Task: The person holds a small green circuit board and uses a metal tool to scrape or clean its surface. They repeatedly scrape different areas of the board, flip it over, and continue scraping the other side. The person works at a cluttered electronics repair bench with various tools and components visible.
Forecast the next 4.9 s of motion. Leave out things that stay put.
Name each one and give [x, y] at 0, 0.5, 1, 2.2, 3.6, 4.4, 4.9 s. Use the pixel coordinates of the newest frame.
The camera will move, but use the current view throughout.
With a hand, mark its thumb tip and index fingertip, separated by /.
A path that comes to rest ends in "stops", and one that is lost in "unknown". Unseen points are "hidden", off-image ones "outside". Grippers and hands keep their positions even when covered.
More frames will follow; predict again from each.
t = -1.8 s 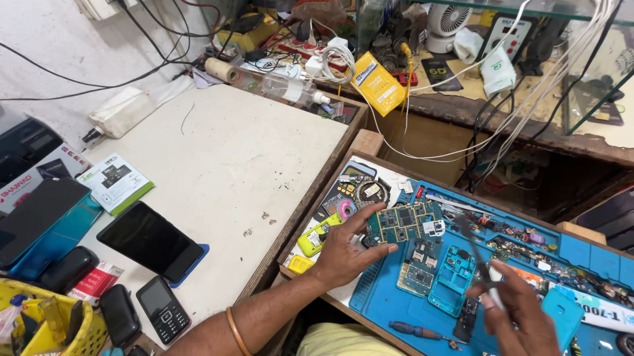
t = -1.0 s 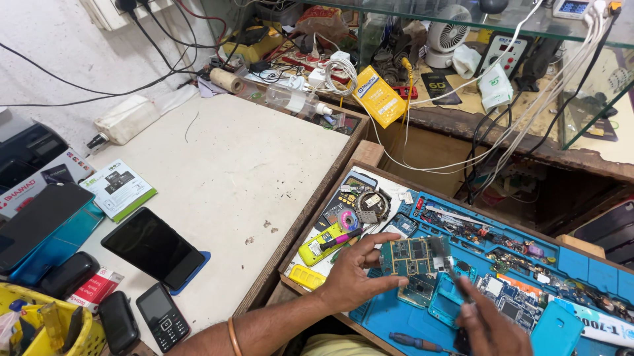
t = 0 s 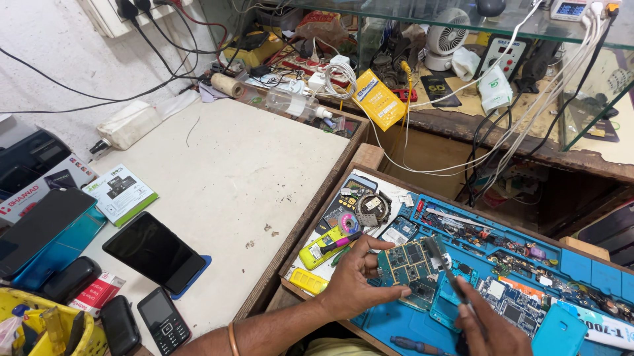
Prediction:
green circuit board with gold traces: [413, 262] [415, 263] [415, 263] [430, 292] [420, 318] stops
black and white cleaning brush: [456, 287] [447, 285] [427, 296] [478, 287] [452, 294] [452, 298] [448, 301]
left hand: [403, 291]/[392, 248] [403, 293]/[393, 249] [402, 291]/[394, 248] [405, 314]/[414, 268] [410, 344]/[420, 297] [408, 339]/[419, 301] [413, 341]/[427, 303]
right hand: [457, 307]/[458, 283] [448, 310]/[449, 285] [438, 319]/[438, 288] [466, 336]/[477, 293] [435, 344]/[447, 303] [434, 348]/[444, 304] [432, 352]/[439, 304]

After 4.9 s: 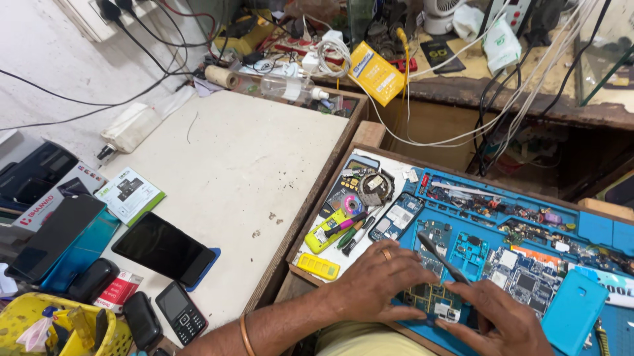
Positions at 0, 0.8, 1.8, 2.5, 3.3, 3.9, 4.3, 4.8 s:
green circuit board with gold traces: [428, 298] [426, 300] [429, 299] [429, 300] [428, 302] [427, 297] [424, 289] [421, 283]
black and white cleaning brush: [458, 277] [456, 274] [461, 274] [458, 275] [456, 276] [441, 276] [443, 272] [455, 269]
left hand: [421, 320]/[433, 281] [421, 322]/[431, 277] [421, 322]/[426, 279] [422, 323]/[431, 280] [424, 326]/[428, 283] [427, 319]/[428, 282] [425, 315]/[425, 272] [427, 314]/[424, 264]
right hand: [443, 328]/[448, 281] [442, 324]/[451, 279] [445, 324]/[452, 278] [442, 322]/[450, 279] [440, 325]/[449, 277] [447, 305]/[442, 300] [446, 306]/[440, 297] [456, 298]/[449, 290]

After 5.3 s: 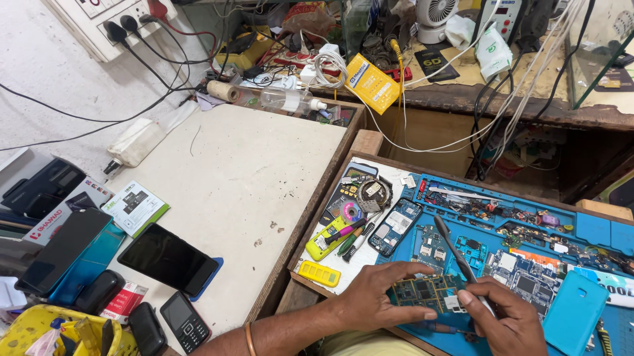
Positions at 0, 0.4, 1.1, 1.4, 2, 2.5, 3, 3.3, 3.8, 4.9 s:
left hand: [429, 321]/[429, 274] [426, 335]/[433, 274] [422, 351]/[434, 276] [421, 350]/[432, 278] [421, 349]/[433, 275] [421, 350]/[433, 273] [421, 345]/[433, 278] [426, 334]/[433, 272] [423, 323]/[426, 271] [426, 326]/[427, 271]
right hand: [465, 296]/[462, 294] [477, 293]/[471, 292] [478, 292]/[472, 291] [474, 294]/[468, 293] stops

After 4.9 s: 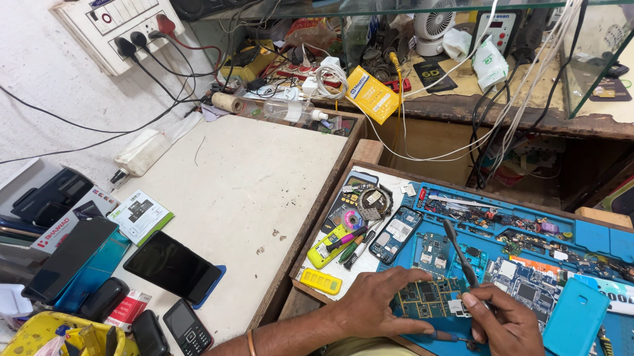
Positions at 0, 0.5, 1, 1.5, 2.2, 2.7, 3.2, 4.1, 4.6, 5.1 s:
black and white cleaning brush: [469, 273] [463, 275] [464, 275] [457, 276] stops
left hand: [427, 333]/[428, 277] [427, 328]/[425, 278] [427, 329]/[424, 277] [422, 322]/[420, 274] [418, 324]/[426, 278] [422, 324]/[425, 276] [421, 323]/[424, 276] [418, 324]/[424, 281] [417, 319]/[420, 274] [418, 317]/[418, 275]
right hand: [472, 299]/[466, 299] [466, 301]/[462, 302] [467, 302]/[463, 303] [460, 304]/[456, 302] stops

